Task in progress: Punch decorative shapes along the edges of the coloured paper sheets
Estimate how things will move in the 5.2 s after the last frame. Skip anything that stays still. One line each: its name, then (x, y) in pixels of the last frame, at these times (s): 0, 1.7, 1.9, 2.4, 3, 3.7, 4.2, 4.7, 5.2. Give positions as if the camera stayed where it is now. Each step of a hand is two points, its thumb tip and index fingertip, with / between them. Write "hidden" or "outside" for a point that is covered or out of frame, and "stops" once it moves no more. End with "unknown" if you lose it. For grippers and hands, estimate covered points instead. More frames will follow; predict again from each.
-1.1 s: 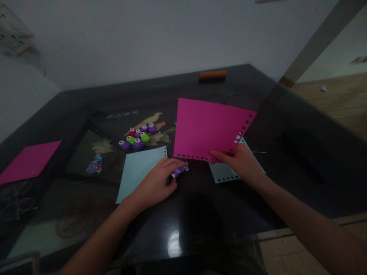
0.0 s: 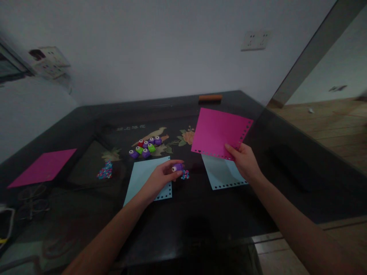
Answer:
pink punched paper sheet: (220, 134) (262, 138) (266, 137) (236, 150) (226, 161) (227, 164) (226, 165) stops
purple craft punch: (178, 169) (207, 132) stops
left hand: (183, 171)/(184, 163) (208, 135)/(208, 131) (208, 135)/(208, 129) (213, 148)/(216, 157) (211, 166)/(208, 171) (209, 176)/(211, 165) (211, 182)/(210, 165) stops
right hand: (224, 144)/(222, 141) (272, 148)/(268, 146) (275, 147)/(273, 145) (250, 157)/(244, 153) (244, 159)/(244, 157) (242, 161)/(245, 157) (241, 162)/(242, 158) (246, 159)/(246, 156) (245, 162)/(243, 157)

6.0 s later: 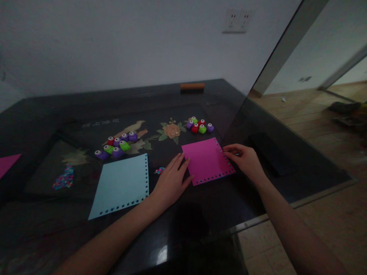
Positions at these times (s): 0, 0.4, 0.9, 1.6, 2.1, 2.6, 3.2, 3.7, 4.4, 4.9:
left hand: (192, 176)/(191, 160) (191, 176)/(190, 160) (205, 187)/(210, 181) (225, 197)/(225, 181) (224, 196)/(225, 180) (225, 197)/(225, 181) (149, 163)/(156, 156) (110, 174)/(113, 162) (116, 182)/(114, 162) (115, 182)/(112, 163)
right hand: (225, 153)/(223, 150) (225, 153)/(224, 150) (221, 142)/(217, 141) (196, 140)/(194, 142) (197, 141)/(196, 143) (197, 141)/(196, 143) (200, 137)/(198, 139) (164, 156)/(161, 154) (142, 171)/(140, 157) (143, 171)/(142, 162)

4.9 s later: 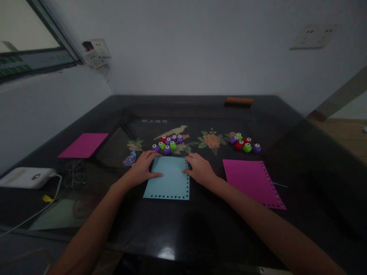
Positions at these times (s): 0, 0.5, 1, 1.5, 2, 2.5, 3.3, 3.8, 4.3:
light blue punched paper sheet: (169, 177) (168, 176) (174, 171) (180, 168) (181, 171) (182, 179) (185, 185) (186, 181) (169, 152)
left hand: (163, 174)/(162, 158) (156, 158)/(153, 156) (163, 168)/(163, 173) (171, 183)/(164, 191) (172, 187)/(168, 194) (173, 194)/(168, 201) (172, 199)/(167, 205) (171, 196)/(168, 200) (168, 171)/(162, 180)
right hand: (184, 172)/(184, 164) (184, 167)/(188, 168) (189, 156)/(191, 160) (194, 153)/(199, 157) (194, 155)/(200, 159) (199, 149)/(203, 159) (160, 144)/(164, 149) unknown

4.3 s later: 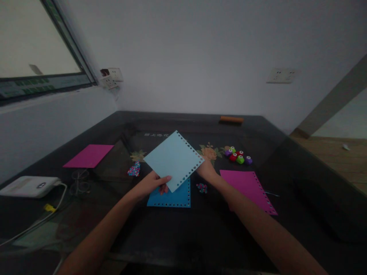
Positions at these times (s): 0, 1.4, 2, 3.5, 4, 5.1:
light blue punched paper sheet: (174, 160) (190, 161) (192, 161) (190, 162) stops
left hand: (173, 178)/(166, 187) (196, 181)/(195, 186) (197, 183)/(195, 189) (194, 185)/(191, 190) (196, 185)/(192, 188) (196, 186)/(192, 186)
right hand: (186, 162)/(186, 159) (211, 185)/(207, 183) (207, 192)/(206, 185) (205, 195)/(204, 189) stops

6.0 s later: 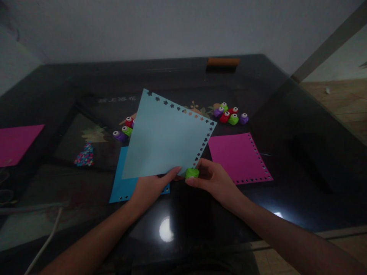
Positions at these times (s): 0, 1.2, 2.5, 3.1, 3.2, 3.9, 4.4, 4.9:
light blue punched paper sheet: (167, 136) (165, 137) (162, 131) (146, 127) stops
green craft punch: (192, 174) (193, 175) (191, 168) (196, 160) (198, 159) (201, 157) (196, 160) (194, 158)
left hand: (175, 167)/(173, 165) (172, 169)/(173, 168) (174, 164)/(173, 165) (167, 157)/(164, 161) (168, 157)/(165, 161) (168, 158)/(168, 161) (168, 157)/(168, 163) (167, 157)/(168, 164)
right hand: (185, 183)/(186, 170) (186, 181)/(188, 170) (184, 179)/(187, 165) (197, 158)/(190, 156) (201, 153)/(191, 156) (204, 147)/(190, 158) (201, 151)/(188, 159) (200, 150)/(188, 156)

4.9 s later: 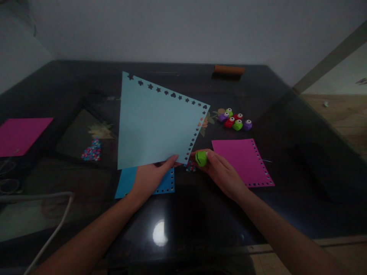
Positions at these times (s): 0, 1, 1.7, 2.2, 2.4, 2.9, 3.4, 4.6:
light blue punched paper sheet: (158, 124) (159, 124) (162, 125) (162, 126) (164, 126) (164, 126) (165, 126) (172, 128)
green craft punch: (201, 158) (211, 154) (212, 154) (215, 155) (216, 154) (216, 155) (211, 160) (236, 119)
right hand: (207, 151)/(195, 155) (218, 146)/(206, 150) (216, 148)/(208, 143) (216, 152)/(207, 148) (219, 148)/(207, 149) (219, 150)/(207, 149) (210, 157)/(205, 154) (233, 122)/(234, 114)

